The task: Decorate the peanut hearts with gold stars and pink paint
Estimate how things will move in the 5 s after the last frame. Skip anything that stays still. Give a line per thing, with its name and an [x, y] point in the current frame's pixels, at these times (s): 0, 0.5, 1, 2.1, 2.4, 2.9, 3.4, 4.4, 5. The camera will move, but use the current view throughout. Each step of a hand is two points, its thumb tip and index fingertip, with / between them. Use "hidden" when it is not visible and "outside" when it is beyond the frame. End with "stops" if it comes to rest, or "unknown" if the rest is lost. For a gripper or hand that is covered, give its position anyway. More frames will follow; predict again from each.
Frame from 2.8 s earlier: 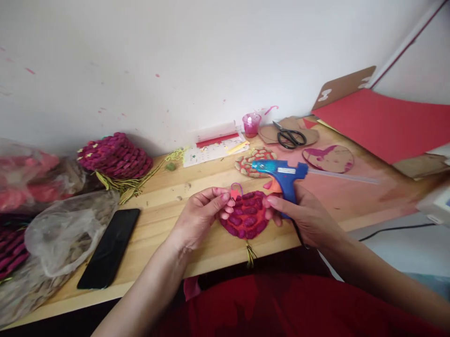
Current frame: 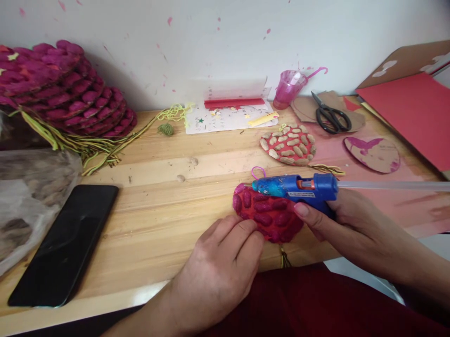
blue hot glue gun: [302, 191] [299, 191] [301, 191] [353, 185] [357, 185] [349, 184] [349, 183] [345, 184] [352, 183]
small red star: hidden hidden hidden [241, 185] [241, 184] [226, 174] [217, 135] [219, 102] [235, 157]
left hand: [255, 247]/[264, 243] [255, 248]/[263, 243] [254, 246]/[262, 242] [248, 186]/[236, 191] [247, 186]/[235, 190] [226, 176]/[218, 179] [220, 137]/[207, 138] [226, 107]/[214, 102] [243, 161]/[227, 157]
right hand: [290, 212]/[286, 217] [286, 217]/[301, 221] [290, 211]/[300, 224] [352, 188]/[328, 213] [351, 192]/[345, 232] [342, 189]/[340, 230] [341, 190]/[339, 234] [341, 190]/[333, 231] [343, 190]/[336, 231]

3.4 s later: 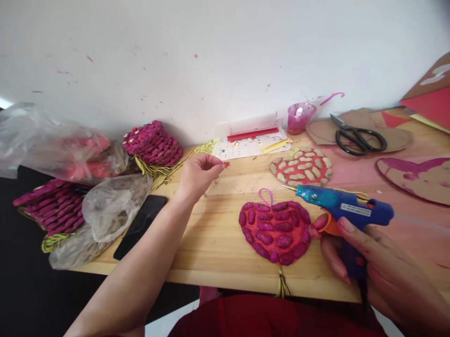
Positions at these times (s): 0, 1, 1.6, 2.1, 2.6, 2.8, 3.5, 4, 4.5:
small red star: [227, 164] [233, 138] [236, 181] [242, 200] [246, 203] stops
left hand: [228, 165]/[220, 166] [238, 141]/[230, 139] [240, 184]/[232, 181] [245, 204]/[238, 196] [250, 207]/[242, 201] [249, 207]/[242, 202] [250, 205]/[247, 202] [249, 206]/[245, 203] [234, 205]/[244, 201]
right hand: [333, 216]/[344, 267] [335, 216]/[338, 263] [333, 216]/[339, 263] [334, 215]/[328, 241] [329, 217]/[338, 255] [327, 219]/[334, 262] [326, 218]/[339, 266] [325, 217]/[334, 262] [328, 218]/[329, 255]

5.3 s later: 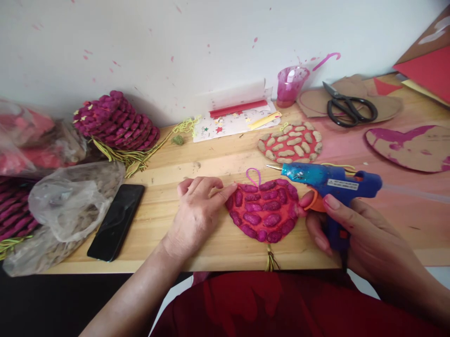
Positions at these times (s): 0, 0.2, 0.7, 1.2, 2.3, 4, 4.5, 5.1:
blue hot glue gun: [335, 186] [336, 187] [336, 186] [333, 186] [333, 194] outside [347, 216] [338, 209]
left hand: [216, 196]/[237, 187] [213, 197]/[237, 188] [218, 195]/[238, 188] [218, 194]/[238, 188] [212, 194]/[238, 187] [214, 194]/[236, 180] [218, 193]/[239, 178] [241, 189]/[243, 191]
right hand: [318, 194]/[313, 223] [319, 194]/[309, 222] [319, 194]/[316, 229] [318, 196]/[321, 240] [310, 208]/[310, 222] outside/[375, 228] [339, 223]/[313, 220] [329, 212]/[304, 218]

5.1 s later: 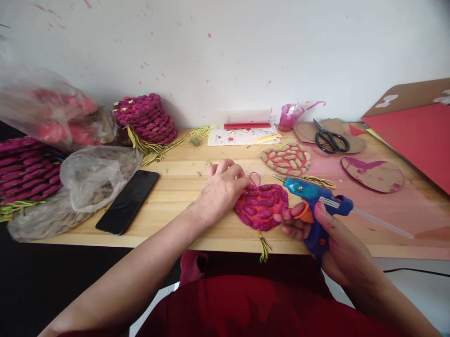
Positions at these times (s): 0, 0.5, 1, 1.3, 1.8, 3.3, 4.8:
blue hot glue gun: [319, 200] [320, 201] [329, 200] [327, 195] [329, 190] [325, 194] [325, 199]
left hand: [246, 187]/[247, 189] [218, 232]/[215, 240] [215, 201]/[226, 191] [218, 192]/[209, 201] [222, 164]/[227, 165] [225, 136]/[235, 138] [232, 137]/[236, 139]
right hand: [313, 201]/[295, 209] [310, 207]/[296, 211] [316, 207]/[303, 208] [318, 197]/[305, 203] [320, 195]/[306, 204] [316, 196]/[305, 215] [314, 204]/[300, 217]

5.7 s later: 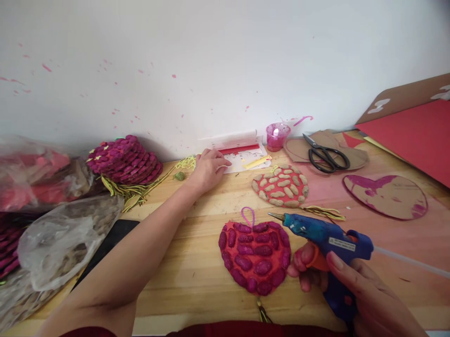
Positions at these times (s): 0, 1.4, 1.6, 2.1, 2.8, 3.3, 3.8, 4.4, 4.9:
blue hot glue gun: [333, 243] [332, 242] [332, 242] [329, 241] [293, 268] [265, 256] [262, 253] stops
small gold star: hidden hidden [228, 167] [218, 199] [212, 243] stops
left hand: [222, 167]/[230, 166] [228, 170]/[229, 173] [225, 168]/[229, 169] [221, 198]/[217, 200] [206, 246]/[212, 243] [205, 247]/[212, 244] stops
right hand: [321, 251]/[309, 265] [319, 250]/[304, 268] [319, 249]/[303, 271] [315, 251]/[303, 261] [276, 284]/[302, 325] [251, 271]/[280, 302] [248, 269]/[278, 300] [248, 269]/[275, 301] [252, 269]/[276, 303]

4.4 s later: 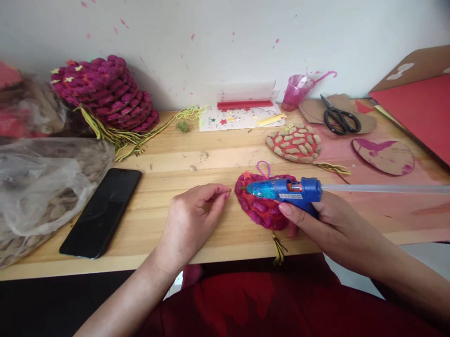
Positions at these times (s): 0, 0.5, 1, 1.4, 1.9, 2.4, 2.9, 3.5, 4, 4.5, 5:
blue hot glue gun: [290, 192] [291, 193] [291, 194] [340, 191] [349, 194] stops
small gold star: [231, 190] [230, 190] [230, 189] [228, 184] [240, 182] [240, 185] stops
left hand: [224, 195]/[230, 193] [224, 195]/[231, 194] [224, 194]/[230, 192] [226, 186]/[229, 187] [233, 187]/[238, 186] [233, 193]/[240, 188] [231, 197]/[240, 189] [225, 197]/[240, 190] [230, 196]/[239, 192] [233, 193]/[238, 191] [232, 193]/[238, 191]
right hand: [278, 205]/[297, 231] [281, 206]/[295, 233] [281, 209]/[291, 234] [326, 199]/[313, 221] [337, 204]/[321, 224] [333, 203]/[319, 223] [334, 203]/[320, 222] stops

